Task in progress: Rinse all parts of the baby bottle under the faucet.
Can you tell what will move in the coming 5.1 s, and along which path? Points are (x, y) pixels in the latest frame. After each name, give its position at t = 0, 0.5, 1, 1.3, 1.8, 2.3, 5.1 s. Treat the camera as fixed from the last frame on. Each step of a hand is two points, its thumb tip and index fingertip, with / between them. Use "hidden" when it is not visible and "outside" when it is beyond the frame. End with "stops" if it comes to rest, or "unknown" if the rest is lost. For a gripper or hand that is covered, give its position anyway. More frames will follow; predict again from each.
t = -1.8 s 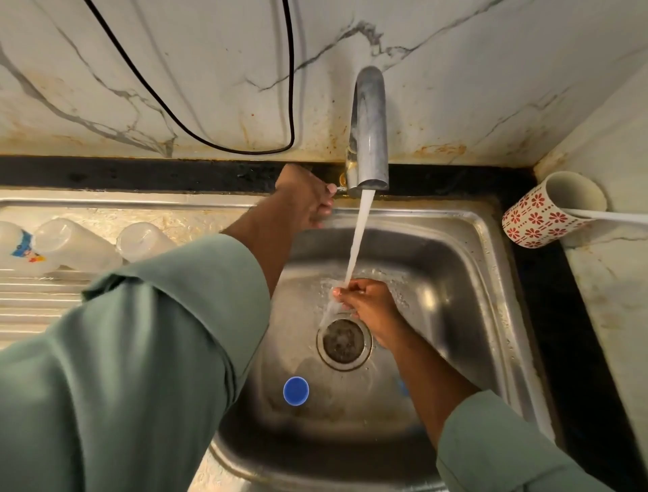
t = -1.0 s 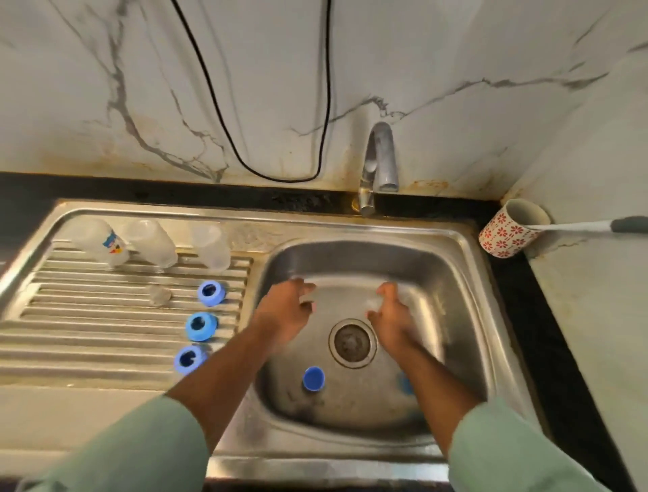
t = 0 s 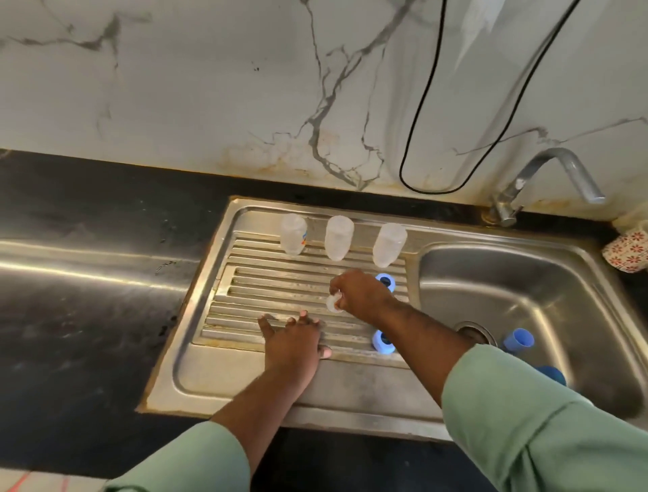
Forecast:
clear bottle nipple: (472, 344) (472, 344) (472, 344) (472, 344) (479, 323) (531, 270) (477, 296)
left hand: (326, 346)/(321, 326) (343, 326)/(341, 328) (486, 320)/(478, 310) (467, 327)/(461, 321) (481, 298)/(473, 296) (541, 210)/(524, 207) (502, 219)/(509, 219)
right hand: (339, 303)/(332, 292) (403, 313)/(398, 311) (514, 336)/(505, 331) (479, 340)/(468, 339) (486, 323)/(472, 316) (522, 271)/(530, 272) (477, 304)/(475, 293)

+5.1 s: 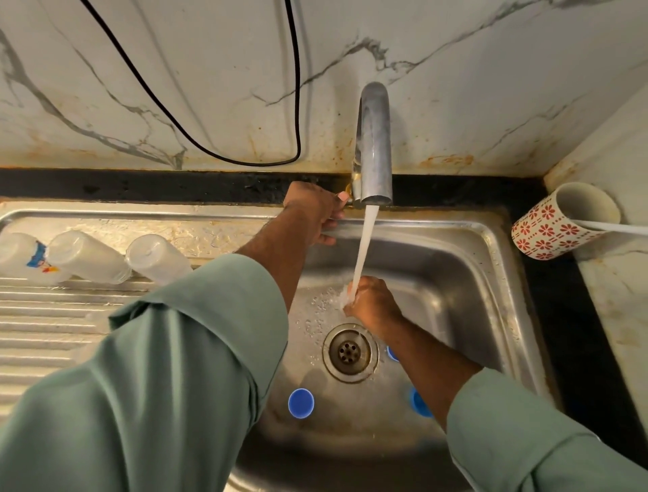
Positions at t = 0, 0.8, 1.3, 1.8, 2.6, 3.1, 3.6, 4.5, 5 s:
clear bottle nipple: (345, 298) (351, 295) (360, 308) (374, 289) (53, 397) (67, 398) stops
periwinkle blue bottle cap: (301, 403) (301, 403) (301, 403) (301, 403) (301, 403) (301, 403) (302, 404) (355, 282) (356, 277)
chrome faucet lever handle: (345, 200) (346, 200) (352, 195) (358, 190) (358, 190) (358, 190) (358, 190) (342, 204) (347, 198)
left hand: (339, 204)/(339, 206) (341, 203)/(338, 207) (363, 199)/(373, 189) (289, 322)/(296, 289) (14, 450)/(40, 407) (46, 475)/(69, 469) (273, 400)/(282, 397) (345, 206)/(345, 205) (345, 200)/(353, 196)
right hand: (342, 311)/(344, 294) (347, 302)/(349, 290) (358, 303)/(356, 299) (373, 305)/(371, 295) (51, 407)/(45, 388) (133, 411)/(131, 410) (309, 423)/(286, 386) (365, 275)/(359, 279) (367, 270)/(361, 272)

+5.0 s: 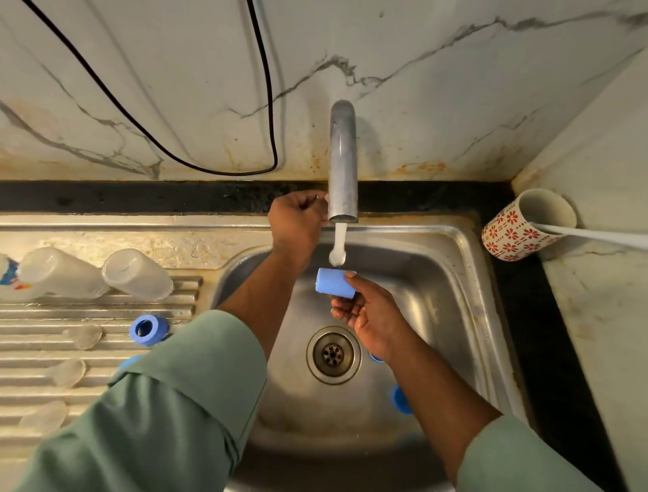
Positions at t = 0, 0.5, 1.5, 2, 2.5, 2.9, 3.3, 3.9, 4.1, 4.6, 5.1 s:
periwinkle blue bottle cap: (335, 283) (327, 307) (337, 298) (324, 307) (321, 303) (320, 314) (330, 307) (331, 299) (330, 297) (324, 314) (121, 308)
chrome faucet lever handle: (325, 206) (323, 206) (322, 206) (324, 205) (324, 205) (323, 207) (322, 205) (338, 197) stops
left hand: (322, 209)/(329, 205) (324, 208)/(322, 206) (319, 204)/(319, 206) (319, 208)/(317, 210) (316, 202)/(315, 208) (318, 202)/(316, 208) (324, 202)/(313, 196) (331, 200)/(337, 202) (328, 197)/(331, 196) (248, 324)/(252, 301) outside
right hand: (346, 276)/(340, 278) (321, 314)/(320, 298) (340, 284)/(332, 286) (325, 314)/(313, 289) (316, 319)/(313, 292) (311, 296)/(335, 314) (321, 316)/(327, 295) (338, 296)/(324, 306) (333, 292)/(337, 294) (322, 315)/(327, 295) (97, 337)/(84, 293)

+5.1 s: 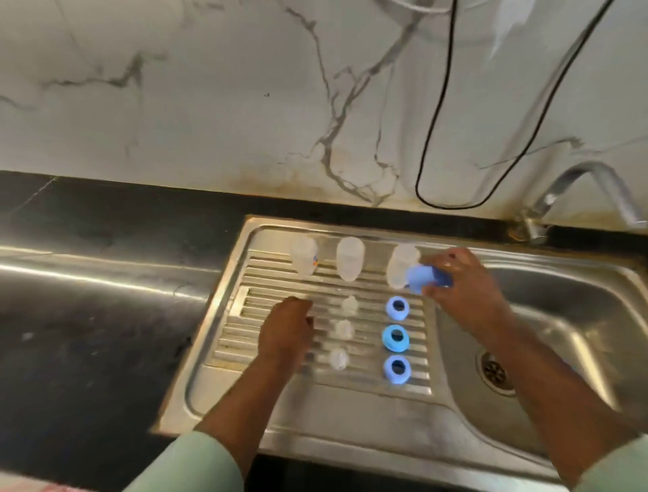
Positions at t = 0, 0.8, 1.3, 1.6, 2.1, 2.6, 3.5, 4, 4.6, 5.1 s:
periwinkle blue bottle cap: (426, 279) (305, 292) stops
periwinkle blue bottle cap: (559, 371) (559, 371) (559, 371) (566, 375) (541, 363) (515, 320) (506, 313) (509, 315) (509, 325) (503, 326)
chrome faucet lever handle: (535, 229) (535, 229) (535, 229) (535, 229) (535, 229) (521, 234) (531, 236) stops
left hand: (309, 319)/(311, 308) (294, 355)/(291, 325) (508, 342)/(499, 338) (553, 366)/(545, 361) (557, 254)/(533, 236) (531, 233)/(521, 231) (531, 235)/(524, 224) (532, 234)/(523, 224) (532, 232)/(523, 228) (532, 232)/(522, 230)
right hand: (428, 293)/(424, 262) (317, 316)/(309, 282) (528, 368)/(525, 362) (578, 387)/(569, 369) (557, 367)/(540, 343) (518, 323)/(521, 302) (513, 300)/(508, 301) (516, 324)/(510, 305) (510, 321)/(513, 313) (491, 320)/(502, 314)

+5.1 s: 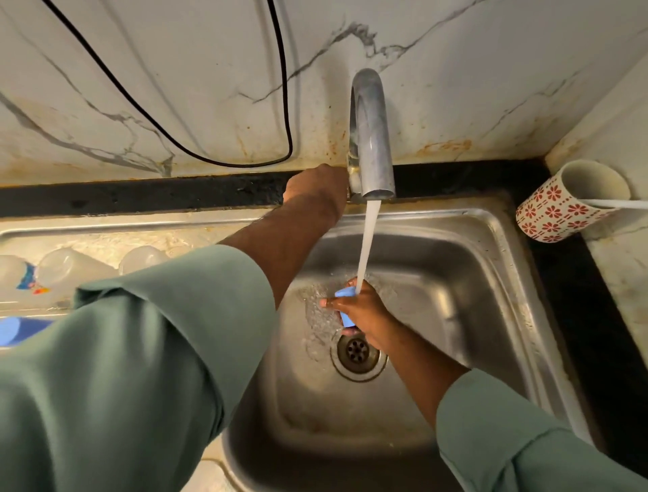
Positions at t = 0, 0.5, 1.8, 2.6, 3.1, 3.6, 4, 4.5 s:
periwinkle blue bottle cap: (347, 305) (357, 294) (385, 350) outside (19, 387) stops
turquoise blue bottle cap: (439, 396) (439, 396) (439, 396) (439, 396) (439, 396) (436, 398) (435, 400) (383, 312)
left hand: (335, 190)/(333, 187) (351, 199)/(338, 197) (294, 326)/(299, 293) outside outside (256, 450)/(256, 441) (381, 425)/(378, 376) (359, 238)/(347, 224)
right hand: (322, 307)/(339, 294) (363, 273)/(355, 292) (373, 346)/(374, 330) outside (13, 415)/outside (335, 406)/(332, 384) (449, 425)/(423, 376) (379, 332)/(376, 295)

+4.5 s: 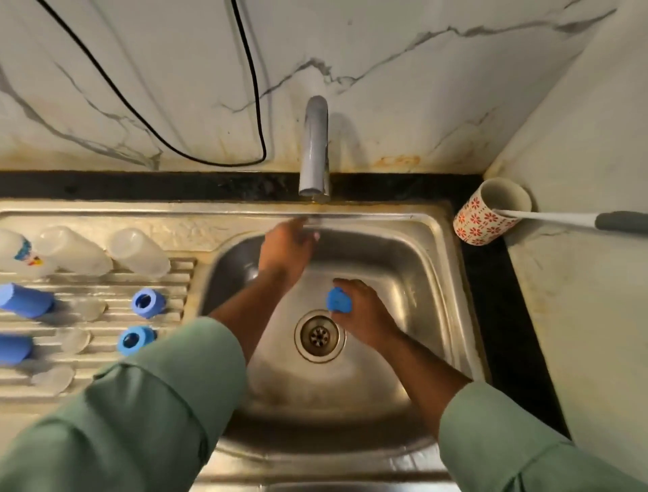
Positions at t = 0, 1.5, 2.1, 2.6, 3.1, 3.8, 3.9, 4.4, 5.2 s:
turquoise blue bottle cap: (339, 300) (320, 282) (316, 295) (312, 291) (313, 275) (320, 280) (319, 278) (340, 311) (65, 350)
left hand: (316, 233)/(308, 221) (306, 192)/(303, 194) (309, 195)/(304, 194) (306, 194)/(302, 197) (309, 189)/(303, 195) (309, 189)/(307, 192) (322, 192)/(320, 188) (274, 314)/(287, 296) outside
right hand: (332, 316)/(333, 284) (317, 261)/(307, 276) (300, 300)/(306, 286) (311, 298)/(307, 286) (318, 258)/(300, 280) (319, 296)/(313, 270) (316, 293)/(311, 265) (337, 327)/(337, 307) (42, 389)/(32, 339)

